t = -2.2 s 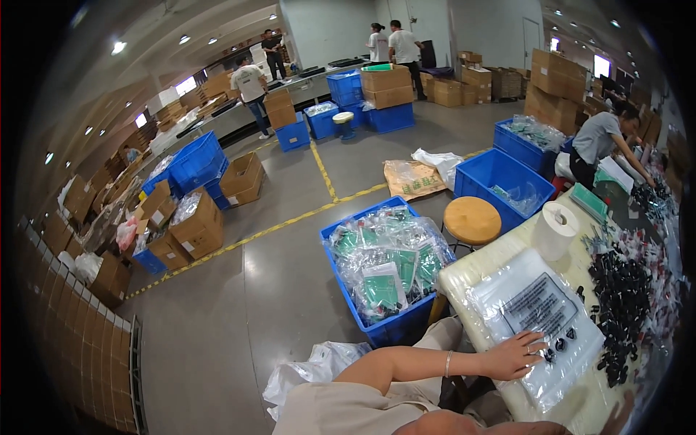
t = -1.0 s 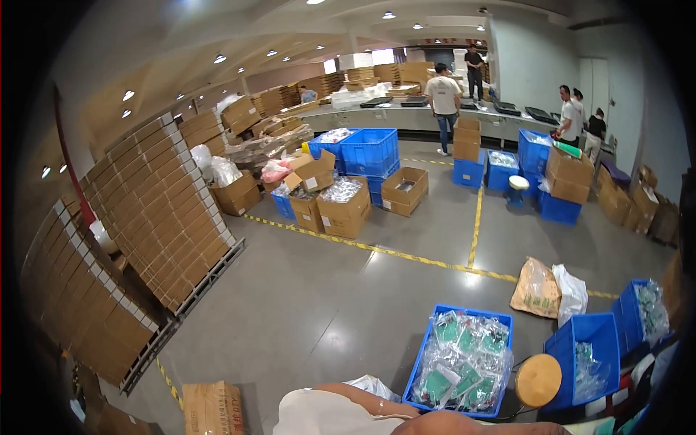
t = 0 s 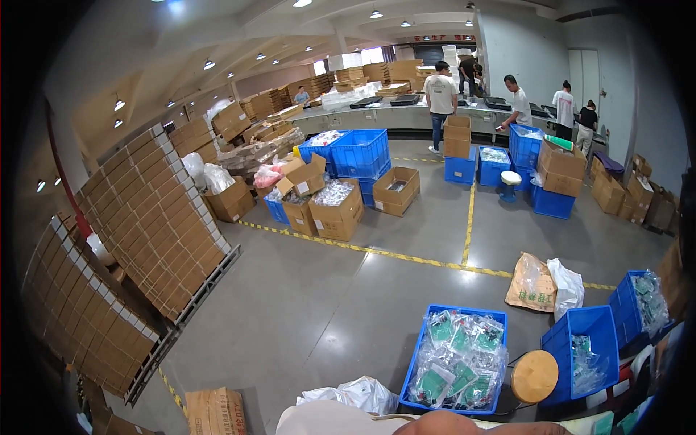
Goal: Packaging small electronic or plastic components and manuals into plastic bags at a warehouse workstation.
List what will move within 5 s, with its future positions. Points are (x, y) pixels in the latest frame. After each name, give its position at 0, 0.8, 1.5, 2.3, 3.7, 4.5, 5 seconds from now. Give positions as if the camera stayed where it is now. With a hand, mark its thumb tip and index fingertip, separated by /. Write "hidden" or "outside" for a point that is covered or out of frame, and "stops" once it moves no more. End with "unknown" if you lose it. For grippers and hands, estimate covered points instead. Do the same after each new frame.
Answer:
left hand: (393, 398)/(396, 396) (425, 406)/(417, 408) outside outside/(486, 434) outside outside outside
right hand: (477, 410)/(475, 418) outside outside outside outside outside unknown

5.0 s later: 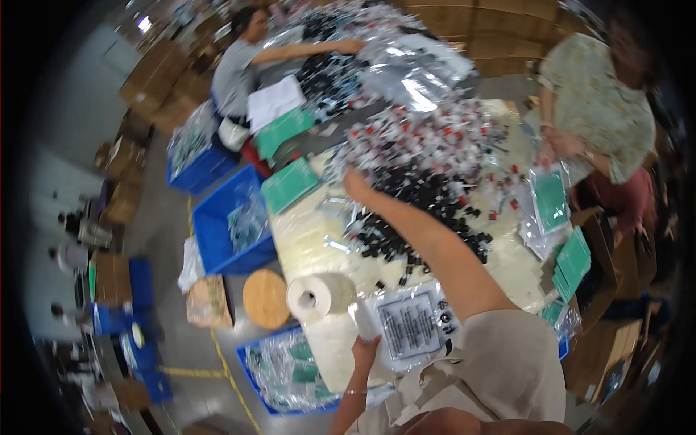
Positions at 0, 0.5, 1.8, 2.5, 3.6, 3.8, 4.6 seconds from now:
clear printed plastic bag: (407, 324) (414, 322) (393, 316) (395, 316) (397, 305) stops
bunch of small metal wrenches: (348, 176) (373, 274) hidden hidden hidden hidden hidden
left hand: (380, 337)/(368, 334) (377, 335)/(368, 331) (364, 339)/(357, 330) (367, 339)/(358, 331) (393, 330)/(387, 329) stops
right hand: (348, 188)/(343, 176) (382, 282)/(380, 275) (414, 334)/(409, 320) (415, 333)/(410, 320) (433, 297)/(419, 289) (431, 290)/(417, 284) (426, 299)/(413, 295)

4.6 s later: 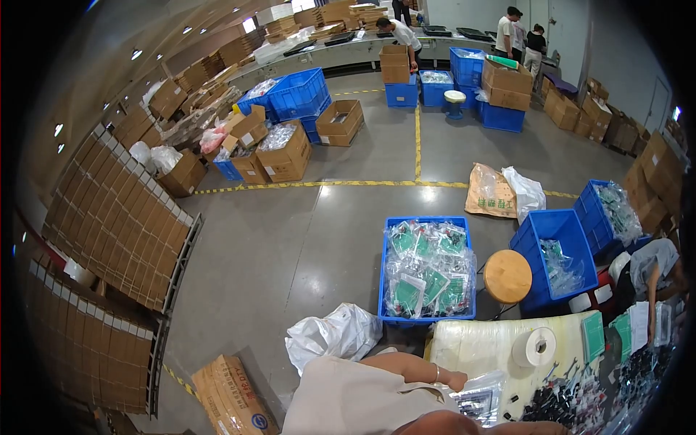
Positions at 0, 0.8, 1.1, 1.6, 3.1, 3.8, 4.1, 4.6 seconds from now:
clear printed plastic bag: (478, 400) (471, 404) (465, 407) (464, 404) (456, 405) (454, 400) (456, 396) (468, 402)
bunch of small metal wrenches: hidden hidden hidden hidden (466, 417) (531, 389) (523, 392) (523, 392)
left hand: (456, 390)/(457, 387) (453, 387)/(453, 384) (451, 386)/(451, 383) (450, 385)/(449, 378) (452, 380)/(451, 374) (451, 366)/(453, 362) (454, 363)/(455, 356) (451, 409)/(463, 406)
right hand: (461, 423)/(471, 414) (456, 429)/(465, 423) (455, 430)/(464, 424) (452, 427)/(462, 422) (456, 426)/(465, 421) (530, 397)/(535, 393) (505, 418)/(515, 412) (431, 418)/(443, 413)

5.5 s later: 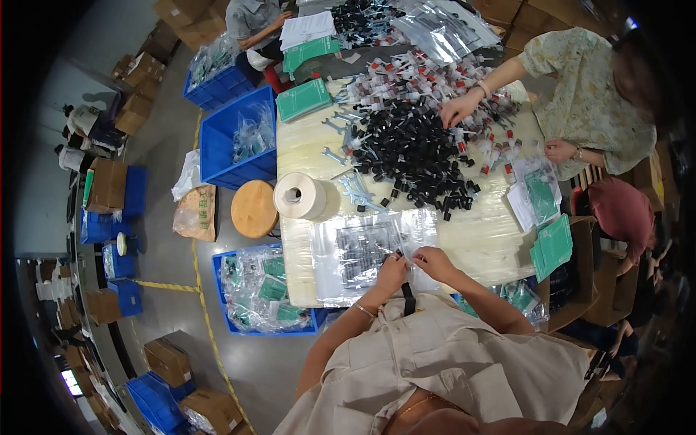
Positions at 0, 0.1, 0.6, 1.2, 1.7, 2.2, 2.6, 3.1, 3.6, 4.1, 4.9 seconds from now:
clear printed plastic bag: (373, 252) (370, 252) (364, 251) (377, 253) (399, 249) (413, 249) (429, 248) (428, 246) (437, 250) (419, 265) (419, 265)
white instruction sheet: hidden hidden hidden hidden (523, 204) (523, 204) (524, 200) (522, 198) (504, 204) (445, 255) (445, 258)
left hand: (406, 266)/(405, 262) (406, 267)/(403, 264) (400, 269)/(395, 256) (382, 261)/(387, 263) (378, 245)/(377, 249) (359, 233)/(368, 213) (392, 241)/(411, 224) (394, 247)/(411, 229) (425, 232)/(425, 232) (427, 238)/(424, 237) (427, 241)/(424, 240)
right hand: (415, 261)/(415, 259) (414, 262)/(415, 260) (393, 258)/(398, 264) (383, 256)/(384, 263) (395, 255)/(395, 265) (421, 253)/(422, 262) (498, 206)/(513, 195) (503, 207)/(510, 202) (469, 224)/(470, 221) (524, 226)/(543, 225) (540, 234)/(538, 237)

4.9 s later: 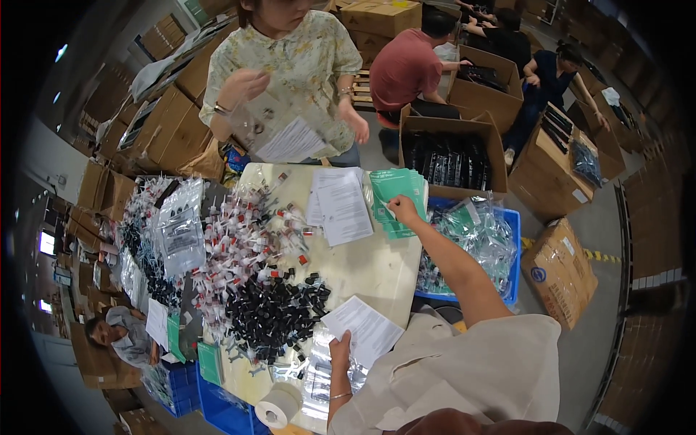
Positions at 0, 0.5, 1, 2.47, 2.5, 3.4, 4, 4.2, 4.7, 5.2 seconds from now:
clear printed plastic bag: (326, 375) (326, 375) (326, 375) (326, 375) (326, 375) (326, 375) (326, 375) (336, 392) stops
white instruction sheet: (363, 330) (369, 335) (369, 336) (303, 329) (302, 330) (278, 357) (308, 397) (335, 395) (348, 393) (344, 397)
green manual: (396, 200) (393, 201) (388, 210) (331, 329) (329, 330) (309, 347) (295, 382) (326, 395) (335, 391) (331, 397)
left hand: (348, 333)/(349, 332) (354, 337)/(354, 337) (351, 338)/(352, 338) (312, 340)/(319, 337) (312, 341)/(320, 339) (299, 369)/(305, 365) (324, 425)/(293, 414) (336, 416)/(309, 405) (335, 409)/(308, 396) (339, 399)/(313, 385)
right hand: (388, 205)/(391, 207) (381, 227)/(393, 212) (390, 220)/(393, 216) (346, 350)/(338, 344) (345, 352)/(338, 346) (328, 330)/(329, 323) (296, 357)/(306, 356) (317, 378)/(325, 375) (331, 374)/(333, 372) (339, 379)/(341, 380)

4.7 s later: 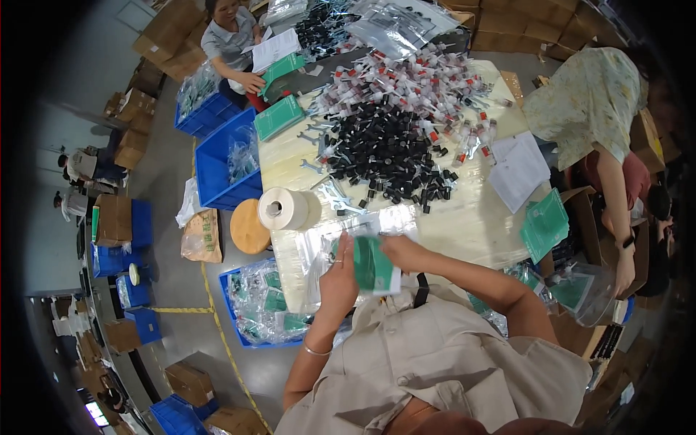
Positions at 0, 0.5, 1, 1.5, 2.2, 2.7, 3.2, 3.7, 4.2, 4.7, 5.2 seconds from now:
clear printed plastic bag: (353, 259) (353, 257) (349, 247) (362, 243) (355, 249) (345, 253) (352, 256) (349, 252) (349, 258) (348, 259) (356, 266)
white instruction sheet: (391, 281) (376, 281) (368, 262) (366, 245) (362, 245) (357, 252) (364, 253) (364, 248) hidden hidden hidden
green manual: (368, 263) (353, 262) (339, 246) (347, 241) (334, 249) (329, 250) (337, 252) (333, 252) (331, 254) (326, 255) (330, 263)
handful of black plastic caps: hidden hidden hidden hidden (457, 178) (459, 180) (447, 181) (446, 201) (439, 204) (355, 140) (335, 143)
left hand: (344, 273)/(346, 241) (360, 272)/(364, 238) (356, 268)/(359, 235) (350, 259)/(351, 228) (363, 258)/(360, 229) (358, 267)/(355, 237) (361, 262)/(356, 235) (364, 258)/(359, 229) (371, 260)/(365, 232) (371, 259)/(366, 234) (375, 260)/(369, 239)
right hand: (381, 248)/(380, 247) (372, 257)/(369, 259) (364, 248)/(360, 247) (426, 198)/(425, 196) (458, 186)/(458, 175) (465, 175)/(462, 175) (443, 199)/(442, 189) (445, 205)/(446, 198) (434, 192)/(434, 194) (345, 146)/(349, 147) (331, 147)/(337, 143)

